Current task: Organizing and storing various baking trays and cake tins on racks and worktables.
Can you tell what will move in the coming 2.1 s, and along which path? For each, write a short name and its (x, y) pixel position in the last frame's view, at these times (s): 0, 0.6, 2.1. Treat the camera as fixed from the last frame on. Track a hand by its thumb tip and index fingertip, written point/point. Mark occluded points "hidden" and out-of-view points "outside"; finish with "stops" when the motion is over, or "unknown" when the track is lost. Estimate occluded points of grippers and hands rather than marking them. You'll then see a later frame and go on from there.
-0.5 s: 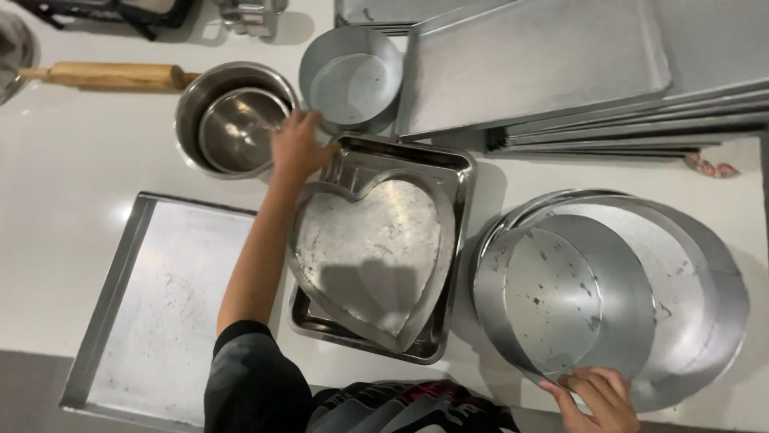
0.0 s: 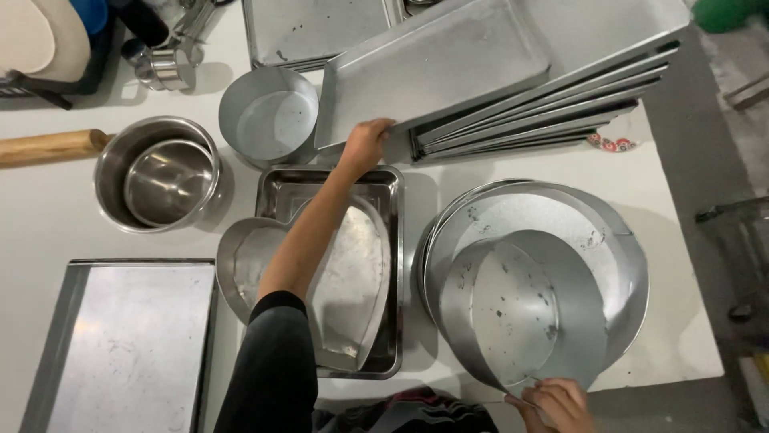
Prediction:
rectangular aluminium baking tray: (430, 70) (578, 33) (517, 47)
medium round cake tin with dark specks: (523, 310) (534, 311) (544, 302)
left hand: (388, 135)/(397, 122) (513, 103)/(526, 92) (478, 121)/(491, 101)
right hand: (511, 400)/(521, 400) (519, 396)/(534, 397) (534, 388)/(549, 386)

